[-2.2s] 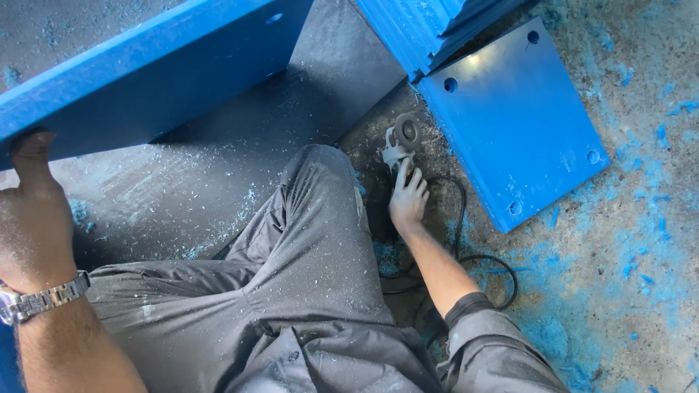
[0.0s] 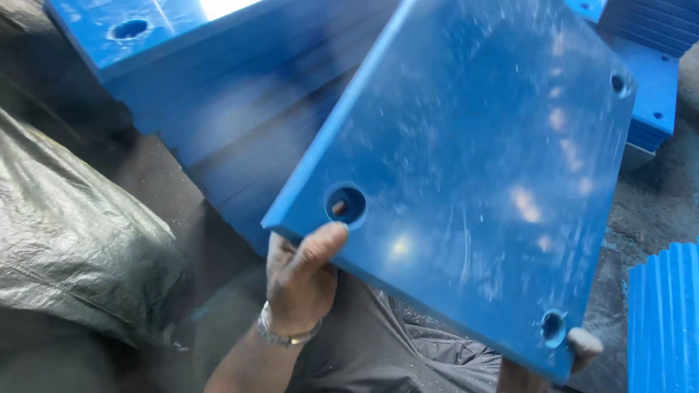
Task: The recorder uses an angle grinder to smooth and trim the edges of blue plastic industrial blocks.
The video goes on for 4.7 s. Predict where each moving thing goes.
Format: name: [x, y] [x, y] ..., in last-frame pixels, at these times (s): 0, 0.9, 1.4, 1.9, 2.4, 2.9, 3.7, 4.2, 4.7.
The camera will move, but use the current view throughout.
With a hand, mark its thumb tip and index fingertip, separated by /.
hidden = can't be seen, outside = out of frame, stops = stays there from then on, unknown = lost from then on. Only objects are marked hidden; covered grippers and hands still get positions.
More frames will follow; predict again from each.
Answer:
blue plastic plate with corner holes: [475, 175] outside outside hidden hidden hidden hidden hidden hidden
left hand: [329, 235]/[322, 198] [165, 112]/[102, 76] [154, 61]/[111, 35] unknown
right hand: outside/[527, 365] [296, 35]/[295, 42] [299, 159]/[295, 163] [405, 343]/[398, 339] outside outside outside outside unknown

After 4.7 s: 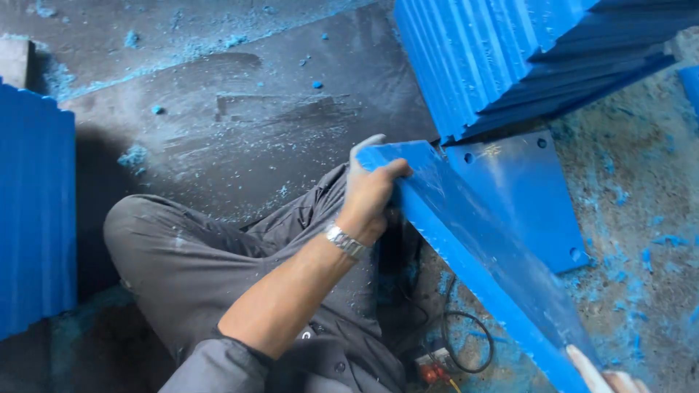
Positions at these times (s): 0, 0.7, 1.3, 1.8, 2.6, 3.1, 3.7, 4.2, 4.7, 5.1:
blue plastic plate with corner holes: [486, 262] [258, 128] [251, 111] [239, 108] [244, 121] [249, 125] stops
white and gray angle grinder: [412, 194] [412, 194] [412, 194] [412, 194] [431, 177] [430, 149] [423, 142] [411, 140] [380, 149] [358, 158]
left hand: [407, 168]/[383, 138] [128, 136]/[96, 142] [248, 112]/[220, 86] [249, 107]/[215, 88] [249, 123]/[219, 114] [254, 129]/[225, 121] stops

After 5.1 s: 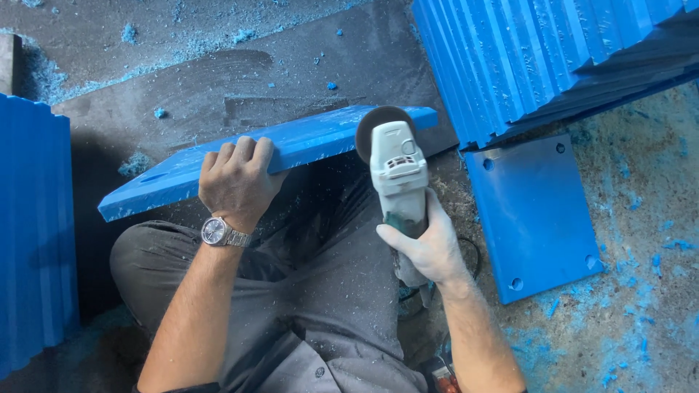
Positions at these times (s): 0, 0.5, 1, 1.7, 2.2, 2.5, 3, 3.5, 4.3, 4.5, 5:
blue plastic plate with corner holes: [277, 150] [282, 151] [277, 152] [266, 154] [271, 150] [277, 150] [263, 151] [261, 155] [268, 157] [272, 157] [273, 159]
white and gray angle grinder: [401, 194] [396, 202] [382, 211] [313, 223] [264, 236] [138, 277] [184, 287] [171, 291] [46, 342] [27, 352] [57, 382]
left hand: [291, 162]/[264, 152] [290, 163]/[265, 148] [252, 176]/[218, 161] [194, 185]/[122, 170] [190, 186]/[138, 172] [186, 186]/[138, 174] [191, 187]/[135, 174] [191, 188]/[139, 176] [190, 188]/[141, 178] [190, 188]/[141, 178] [195, 191]/[148, 180]
right hand: [384, 230]/[405, 191] [385, 228]/[406, 192] [383, 222]/[400, 192] [339, 227]/[360, 189] [314, 236]/[336, 197] [236, 275]/[257, 215] [278, 261]/[300, 216] [278, 262]/[299, 221] [205, 302]/[226, 239] [189, 312]/[208, 247] [246, 319]/[253, 268]

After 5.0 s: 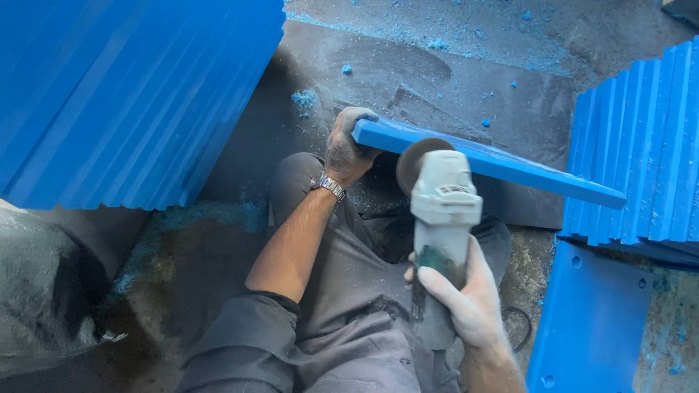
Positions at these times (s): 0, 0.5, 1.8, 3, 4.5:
blue plastic plate with corner holes: [481, 159] [474, 158] [589, 110] [501, 142] [510, 155]
white and gray angle grinder: [441, 236] [471, 244] [606, 329] [660, 297] [639, 284]
left hand: [388, 145]/[373, 116] [377, 138]/[370, 119] [642, 73]/[658, 47] [447, 142]/[417, 81] [446, 152]/[425, 103]
right hand: [425, 271]/[434, 234] [460, 269]/[463, 241] [602, 340]/[594, 319] [630, 311]/[640, 288] [605, 295]/[622, 275]

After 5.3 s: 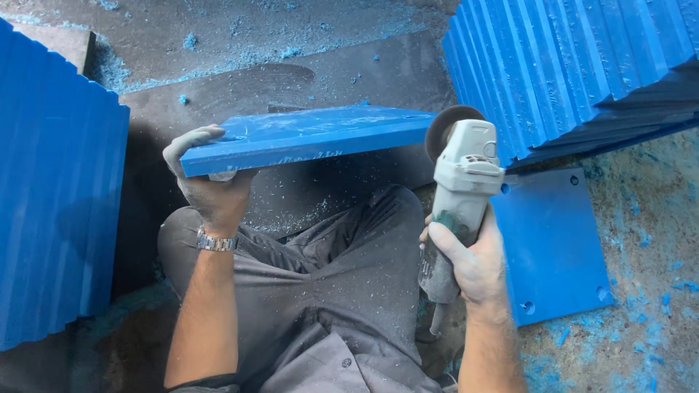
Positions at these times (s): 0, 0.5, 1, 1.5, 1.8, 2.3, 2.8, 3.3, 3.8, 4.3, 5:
blue plastic plate with corner holes: [317, 134] [321, 137] [326, 137] [333, 136] [333, 138] [322, 139] [328, 137] [327, 138] [334, 147] [398, 97] [313, 126]
white and gray angle grinder: [460, 202] [447, 207] [310, 217] [325, 215] [314, 211] [261, 222] [324, 246] [310, 253] [522, 223] [508, 272] [507, 277]
left hand: [273, 160]/[201, 135] [271, 157]/[213, 135] [250, 152]/[207, 137] [256, 154]/[208, 136] [256, 156]/[207, 136] [256, 156]/[211, 137] [265, 160]/[219, 140] [262, 165]/[220, 145] [272, 169]/[228, 151] [343, 114]/[306, 89] [431, 95]/[448, 72]
right hand: [430, 228]/[450, 200] [416, 233]/[434, 203] [300, 265]/[325, 208] [310, 264]/[332, 212] [297, 259]/[320, 209] [253, 274]/[275, 210] [309, 288]/[319, 242] [299, 290]/[308, 243] [521, 230]/[511, 211] [515, 271]/[500, 260] [509, 282]/[498, 266]

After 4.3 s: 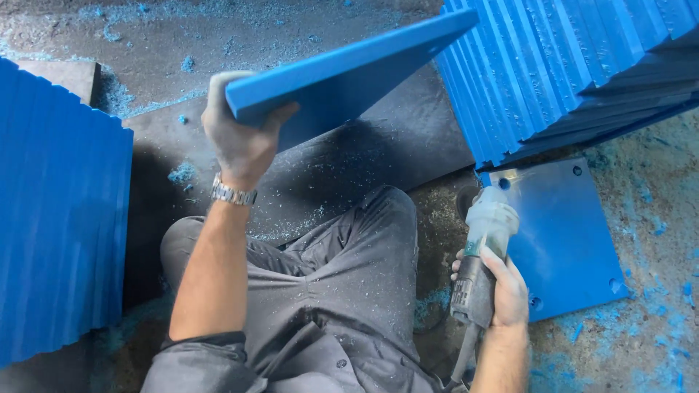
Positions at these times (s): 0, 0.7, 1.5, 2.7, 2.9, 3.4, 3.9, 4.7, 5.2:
blue plastic plate with corner holes: [344, 82] [272, 120] [320, 118] [318, 127] [315, 128] [315, 131] [314, 130] [309, 127] [315, 130]
white and gray angle grinder: [483, 251] [485, 257] [473, 215] [488, 152] [458, 153] [452, 157] [355, 171] [281, 185] [297, 188]
left hand: [293, 104]/[250, 81] [388, 80]/[399, 55] [260, 141]/[228, 113] [232, 154]/[194, 135] [232, 152]/[194, 136] [235, 159]/[196, 139] [237, 159]/[203, 138] [231, 152]/[196, 132] [224, 161]/[193, 142]
right hand: [487, 249]/[476, 241] [485, 262]/[476, 248] [461, 230]/[461, 213] [470, 162]/[482, 146] [440, 170]/[451, 149] [433, 172]/[445, 154] [345, 199]/[361, 166] [270, 213]/[291, 174] [281, 212]/[297, 180]

